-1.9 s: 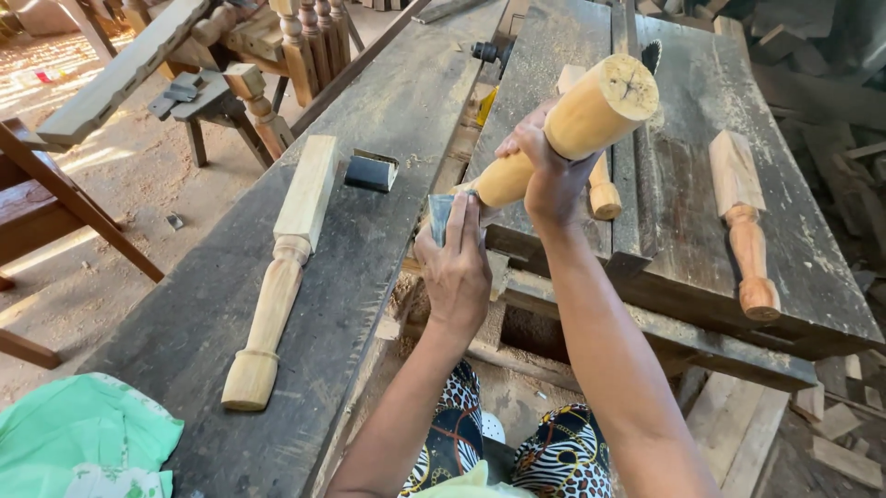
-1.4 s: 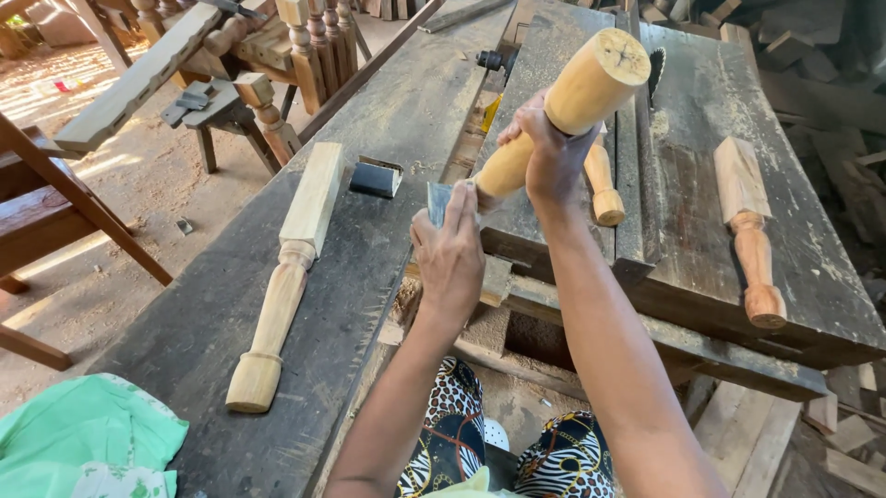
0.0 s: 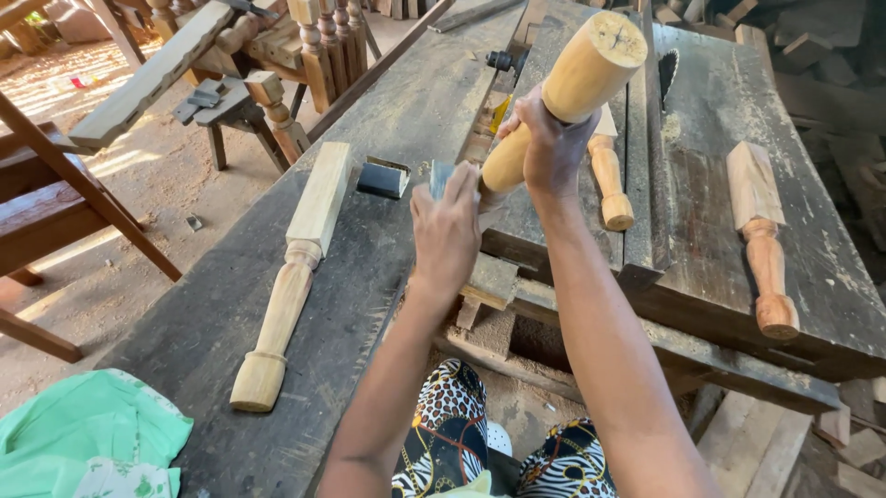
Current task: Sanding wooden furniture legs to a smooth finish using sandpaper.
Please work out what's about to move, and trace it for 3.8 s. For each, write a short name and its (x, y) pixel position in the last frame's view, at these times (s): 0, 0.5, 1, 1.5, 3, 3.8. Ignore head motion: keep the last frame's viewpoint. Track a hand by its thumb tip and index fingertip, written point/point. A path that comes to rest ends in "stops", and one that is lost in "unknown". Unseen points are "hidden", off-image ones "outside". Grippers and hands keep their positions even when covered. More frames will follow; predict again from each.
turned pale wooden furniture leg: (511, 159) (508, 160) (510, 159) (507, 154) (516, 160) (523, 174)
folded blue-grey sandpaper: (442, 180) (444, 196) (446, 179) (443, 182) (446, 193) (452, 206)
left hand: (471, 202)/(473, 171) (473, 214)/(471, 180) (475, 200)/(476, 170) (476, 201)/(469, 170) (481, 210)/(479, 182) (487, 227)/(480, 196)
right hand: (523, 101)/(530, 104) (522, 103)/(527, 106) (523, 99)/(531, 102) (531, 97)/(539, 96) (546, 114)/(557, 99) (550, 124)/(552, 133)

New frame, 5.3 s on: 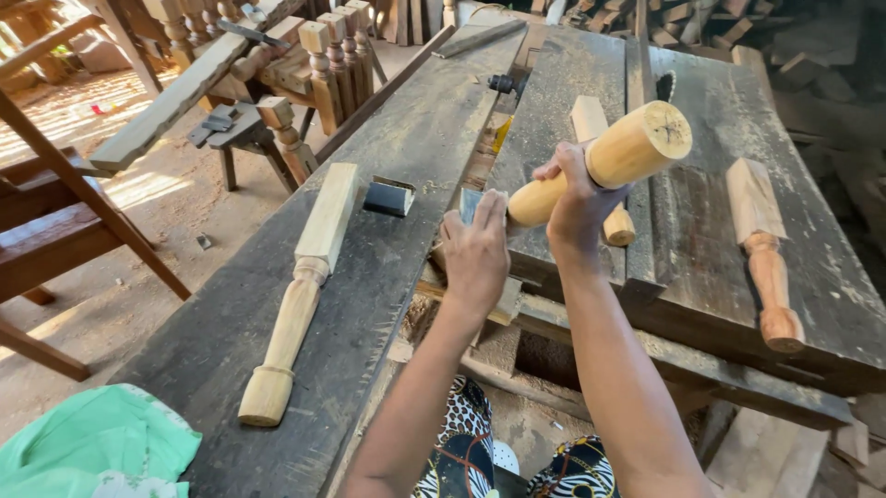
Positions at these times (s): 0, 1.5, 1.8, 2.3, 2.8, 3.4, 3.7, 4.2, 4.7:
turned pale wooden furniture leg: (537, 199) (551, 203) (554, 204) (559, 208) (563, 209) (551, 209) (544, 212) (514, 188) (508, 179)
folded blue-grey sandpaper: (471, 206) (481, 221) (487, 203) (489, 211) (493, 209) (483, 233) (480, 233) (462, 230) (453, 205)
left hand: (493, 229)/(494, 195) (504, 245)/(512, 212) (508, 230)/(516, 200) (508, 236)/(515, 203) (513, 236)/(521, 203) (515, 256)/(511, 215) (512, 255)/(506, 215) (496, 243)/(488, 210) (487, 219)/(479, 186)
right hand: (562, 147)/(569, 152) (583, 149)/(588, 157) (588, 151)/(592, 161) (596, 157)/(600, 164) (598, 170)/(608, 168) (576, 176)/(582, 171) (581, 162)/(592, 169) (538, 119)/(535, 134) (531, 106)/(527, 128)

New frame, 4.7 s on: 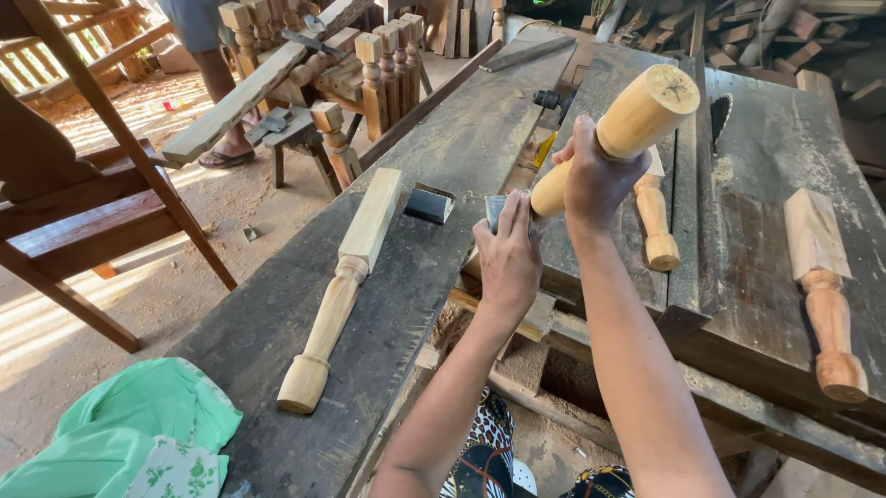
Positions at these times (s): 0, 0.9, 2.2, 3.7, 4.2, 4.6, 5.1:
turned pale wooden furniture leg: (555, 188) (560, 187) (560, 184) (557, 182) (587, 200) (607, 224) (624, 269)
folded blue-grey sandpaper: (497, 212) (501, 215) (500, 211) (499, 224) (520, 227) (533, 239) (539, 275)
left hand: (530, 227)/(525, 194) (537, 226)/(529, 199) (536, 222)/(525, 192) (534, 233)/(523, 203) (556, 245)/(550, 212) (564, 261)/(564, 225) (564, 306)/(571, 268)
right hand: (584, 117)/(579, 138) (591, 117)/(586, 137) (586, 112)/(578, 135) (582, 109)/(571, 130) (622, 142)/(628, 150) (650, 184)/(664, 186) (687, 242)/(695, 244)

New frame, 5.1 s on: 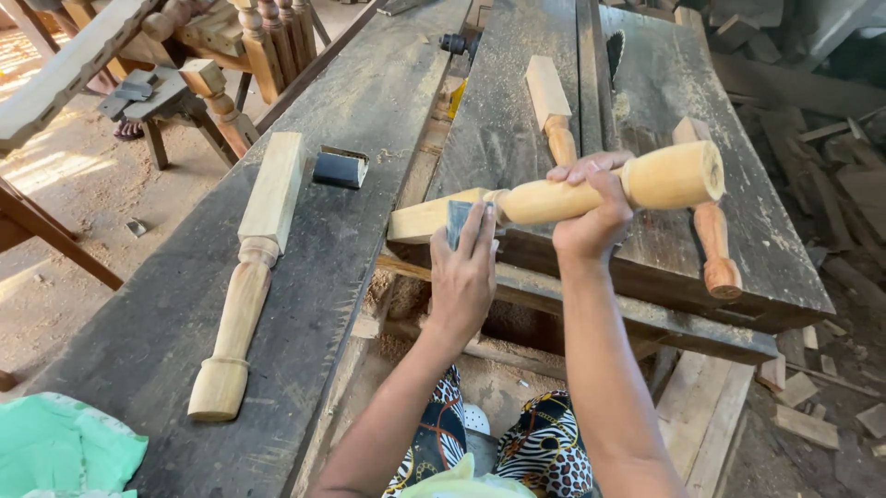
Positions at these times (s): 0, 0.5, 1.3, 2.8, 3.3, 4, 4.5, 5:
turned pale wooden furniture leg: (540, 202) (523, 201) (496, 172) (509, 159) (513, 154) (537, 166) (548, 176) (552, 178)
folded blue-grey sandpaper: (460, 221) (445, 206) (431, 206) (440, 160) (442, 158) (465, 162) (480, 161) (480, 176)
left hand: (489, 248)/(490, 209) (478, 231)/(475, 193) (457, 230)/(456, 184) (461, 186)/(469, 153) (466, 181)/(472, 150) (498, 194)/(496, 164) (507, 190)/(507, 169) (508, 211)/(513, 177)
right hand: (595, 167)/(602, 167) (566, 168)/(575, 167) (530, 123)/(541, 119) (551, 107)/(558, 105) (549, 103)/(557, 103) (582, 119)/(586, 123) (601, 133)/(604, 136) (604, 134)/(607, 138)

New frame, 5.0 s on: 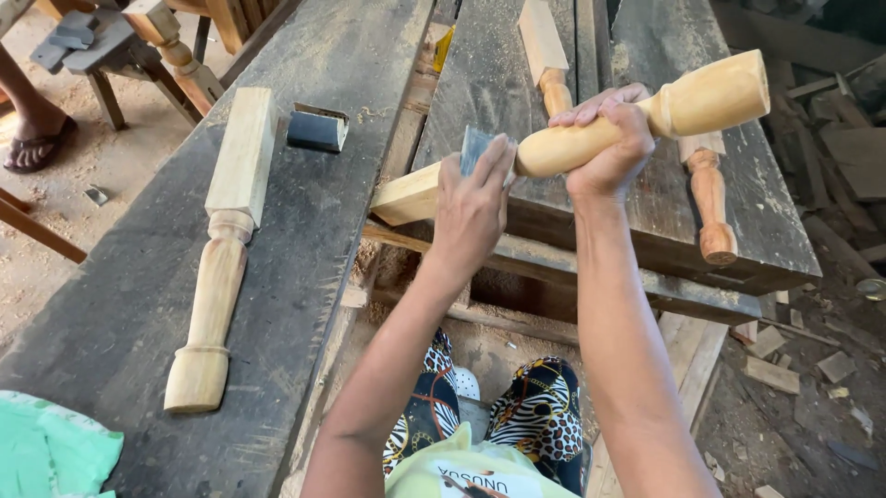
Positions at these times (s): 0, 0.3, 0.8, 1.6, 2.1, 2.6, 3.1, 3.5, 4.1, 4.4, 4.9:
folded blue-grey sandpaper: (475, 148) (473, 153) (473, 146) (480, 148) (484, 140) (475, 144) (480, 153) (454, 203) (484, 195) (484, 150) (479, 158)
left hand: (505, 187)/(511, 149) (501, 187)/(504, 145) (502, 180)/(507, 143) (506, 185)/(515, 152) (506, 176)/(515, 147) (495, 185)/(499, 143) (501, 197)/(513, 154) (478, 240)/(485, 194) (502, 226)/(513, 179) (501, 188)/(510, 148) (502, 191)/(510, 148)
right hand: (613, 100)/(616, 104) (606, 100)/(611, 104) (608, 105)/(610, 106) (619, 105)/(621, 113) (619, 106)/(617, 114) (603, 107)/(609, 110) (610, 118)/(614, 121) (625, 105)/(623, 103) (634, 106)/(627, 124) (634, 112)/(627, 132) (628, 115)/(625, 132)

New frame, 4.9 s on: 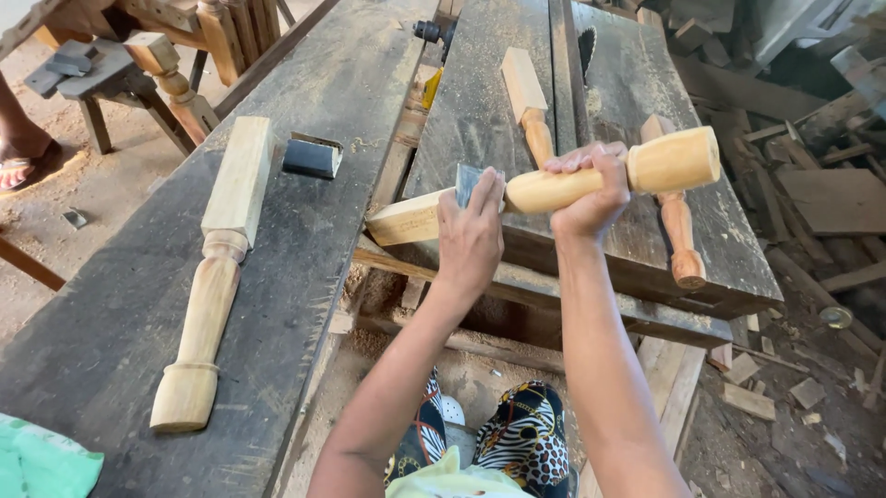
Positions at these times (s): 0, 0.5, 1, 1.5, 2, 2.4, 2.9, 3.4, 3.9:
turned pale wooden furniture leg: (543, 190) (539, 189) (540, 189) (543, 187) (536, 191) (535, 185) (534, 179) (524, 171) (494, 166)
folded blue-grey sandpaper: (468, 184) (467, 193) (468, 194) (469, 201) (463, 208) (463, 202) (446, 206) (443, 178) (418, 190)
left hand: (489, 215)/(496, 176) (485, 228)/(496, 188) (487, 224)/(497, 186) (483, 230)/(495, 189) (475, 237)/(489, 195) (478, 231)/(494, 190) (459, 247)/(473, 198) (456, 216)/(471, 171) (437, 225)/(451, 179)
right hand: (601, 150)/(599, 164) (598, 149)/(596, 161) (600, 150)/(595, 161) (597, 153)/(595, 161) (592, 154)/(591, 162) (592, 151)/(590, 159) (573, 140)/(579, 143) (548, 129)/(559, 128) (501, 114)/(506, 122)

